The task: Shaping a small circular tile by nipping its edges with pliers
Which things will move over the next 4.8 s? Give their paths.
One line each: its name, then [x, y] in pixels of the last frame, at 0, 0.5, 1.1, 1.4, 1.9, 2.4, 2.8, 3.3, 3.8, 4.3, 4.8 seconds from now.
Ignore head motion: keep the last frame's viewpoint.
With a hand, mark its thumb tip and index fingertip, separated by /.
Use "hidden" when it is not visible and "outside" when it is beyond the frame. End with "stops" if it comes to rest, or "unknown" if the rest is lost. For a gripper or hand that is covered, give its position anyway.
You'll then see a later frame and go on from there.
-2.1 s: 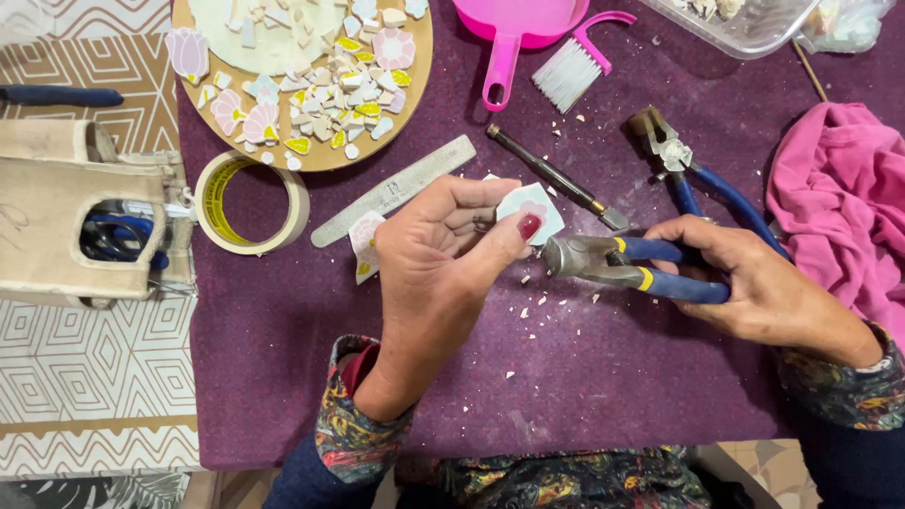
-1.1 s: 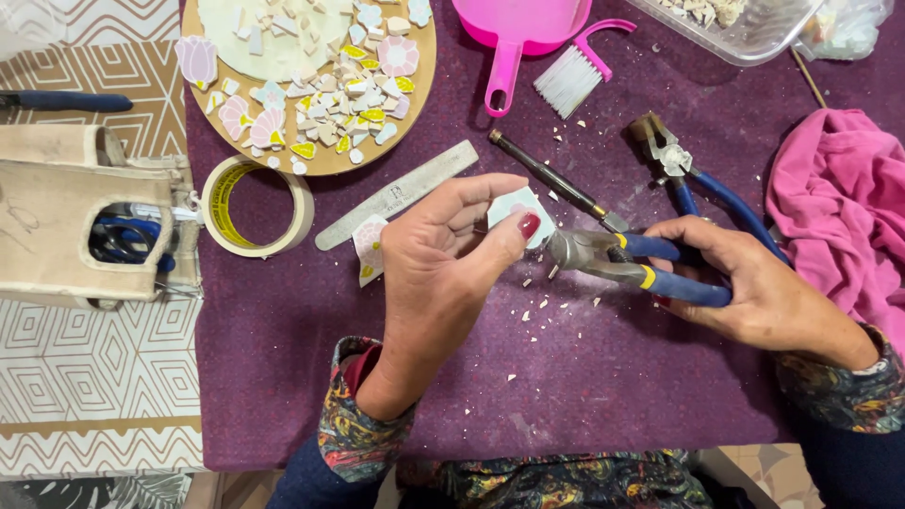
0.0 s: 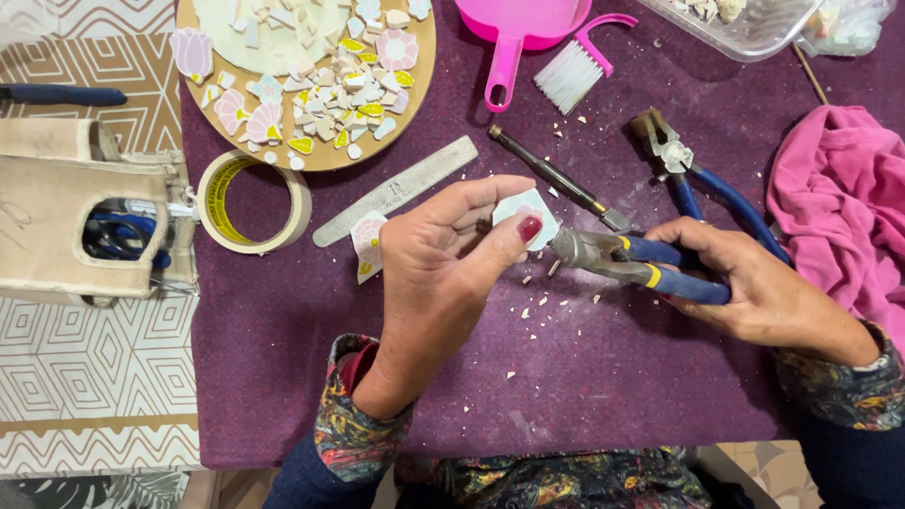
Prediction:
pale blue flower-patterned tile piece: [526, 219] [517, 203] [524, 211] [525, 213] [526, 200] [537, 208] [537, 210] [539, 212] [532, 201] [526, 208] [525, 214]
left hand: [534, 226]/[529, 190] [531, 216]/[520, 152] [534, 216]/[518, 191] [534, 219]/[518, 194] [531, 213]/[522, 156] [539, 215]/[520, 197] [539, 219]/[523, 194] [541, 219]/[525, 198] [537, 210]/[512, 194] [536, 217]/[516, 197] [538, 221]/[515, 202]

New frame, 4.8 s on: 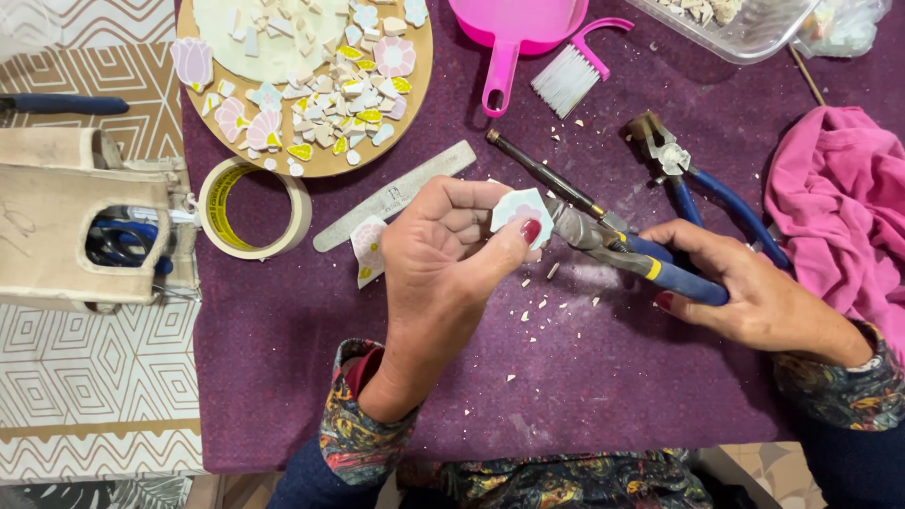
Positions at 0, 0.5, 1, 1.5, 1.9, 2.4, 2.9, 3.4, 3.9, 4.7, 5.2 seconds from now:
pale blue flower-patterned tile piece: [522, 218] [521, 216] [521, 218] [515, 203] [510, 208] [522, 210] [525, 212] [514, 199] [529, 201] [532, 204] [536, 205]
tile nippers with blue and yellow handles: [636, 253] [635, 251] [637, 253] [654, 230] [638, 252] [636, 257] [637, 259] [642, 240] [628, 257] stops
left hand: [534, 225]/[512, 207] [535, 224]/[510, 206] [534, 223]/[516, 205] [521, 215]/[519, 161] [527, 217]/[521, 164] [533, 219]/[519, 197] [535, 222]/[518, 202] [523, 208]/[515, 161] [533, 212]/[527, 168] [534, 217]/[522, 171] [536, 219]/[527, 184]
right hand: [662, 303]/[636, 248] [665, 301]/[635, 254] [661, 295]/[643, 266] [670, 285]/[653, 242] [673, 300]/[644, 237] [666, 303]/[638, 241] [667, 302]/[638, 254] [674, 294]/[648, 240] [667, 301]/[637, 241] stops

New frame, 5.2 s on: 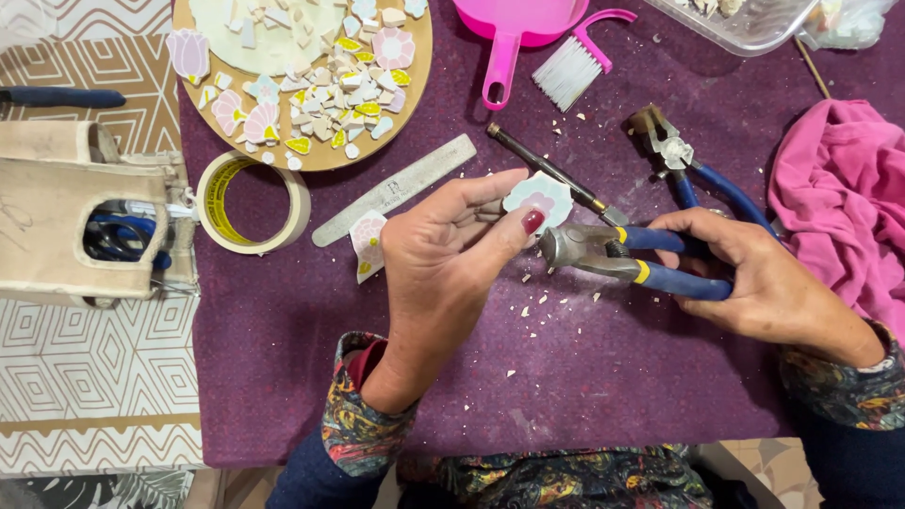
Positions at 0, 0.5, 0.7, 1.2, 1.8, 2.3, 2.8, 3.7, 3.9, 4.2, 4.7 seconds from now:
pale blue flower-patterned tile piece: [537, 201] [535, 199] [536, 200] [536, 204] [536, 209] [499, 166] [482, 158] stops
tile nippers with blue and yellow handles: [633, 254] [633, 255] [634, 255] [633, 259] [634, 263] [607, 219] [594, 191] stops
left hand: [537, 215]/[528, 179] [537, 212]/[524, 179] [537, 215]/[522, 181] [535, 216]/[527, 184] [534, 218]/[530, 186] [501, 171]/[489, 144] [482, 160]/[471, 138] stops
right hand: [671, 295]/[642, 238] [676, 298]/[643, 240] [673, 295]/[642, 239] [674, 296]/[641, 249] [678, 303]/[645, 247] [669, 263]/[635, 206] [650, 226]/[624, 177] [640, 228]/[621, 186] [642, 229]/[621, 186] stops

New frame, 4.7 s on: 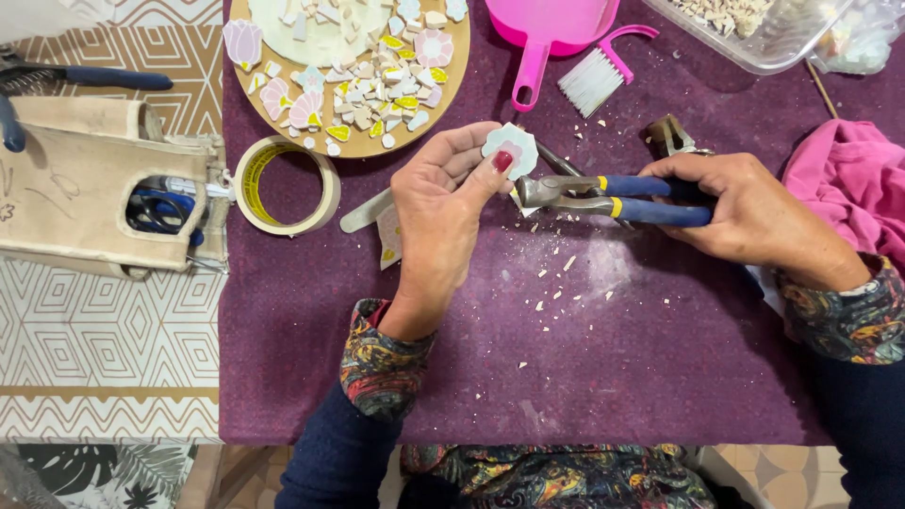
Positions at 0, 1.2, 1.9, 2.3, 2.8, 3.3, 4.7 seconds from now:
right hand: [658, 223]/[639, 194] [639, 238]/[618, 200] [645, 234]/[623, 205] [659, 239]/[624, 197] [663, 243]/[625, 207] [668, 239]/[636, 199] [655, 244]/[626, 210]

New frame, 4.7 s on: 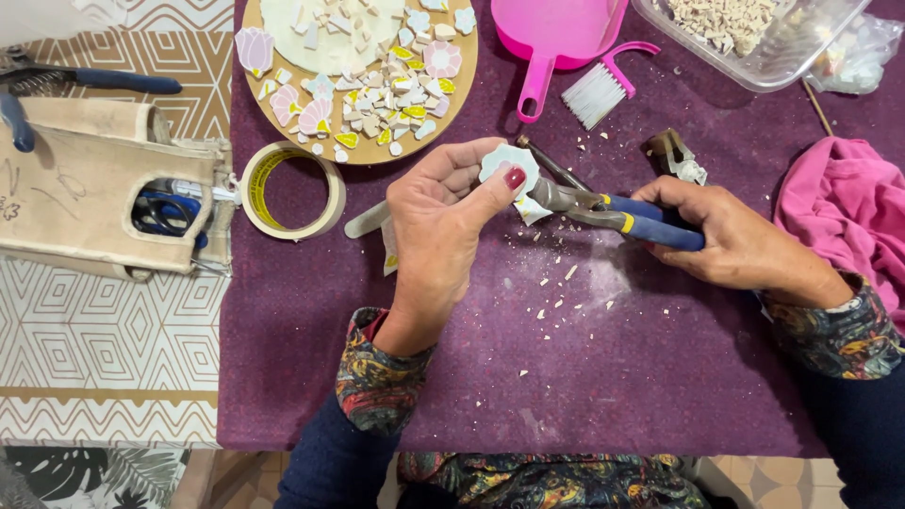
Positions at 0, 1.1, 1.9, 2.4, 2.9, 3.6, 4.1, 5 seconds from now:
right hand: [656, 255]/[628, 220] [646, 251]/[634, 229] [669, 256]/[642, 204] [667, 258]/[638, 207] [667, 258]/[635, 204] [668, 257]/[641, 216] [668, 258]/[644, 218] [672, 261]/[638, 209]

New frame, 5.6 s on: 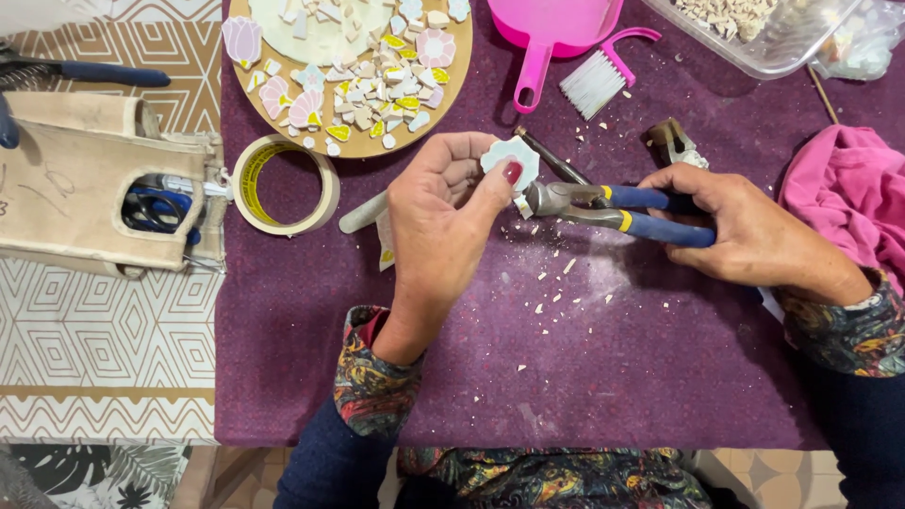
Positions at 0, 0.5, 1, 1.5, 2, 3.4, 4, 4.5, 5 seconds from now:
left hand: [515, 165]/[500, 152] [516, 169]/[501, 150] [516, 169]/[504, 151] [516, 173]/[504, 154] [506, 163]/[478, 157] [515, 167]/[498, 155] stops
right hand: [676, 254]/[639, 203] [673, 256]/[636, 207] [673, 256]/[636, 209] [674, 250]/[635, 220] [669, 254]/[634, 210] [654, 246]/[628, 207] [665, 248]/[628, 218] [663, 250]/[630, 222] [656, 252]/[631, 223]

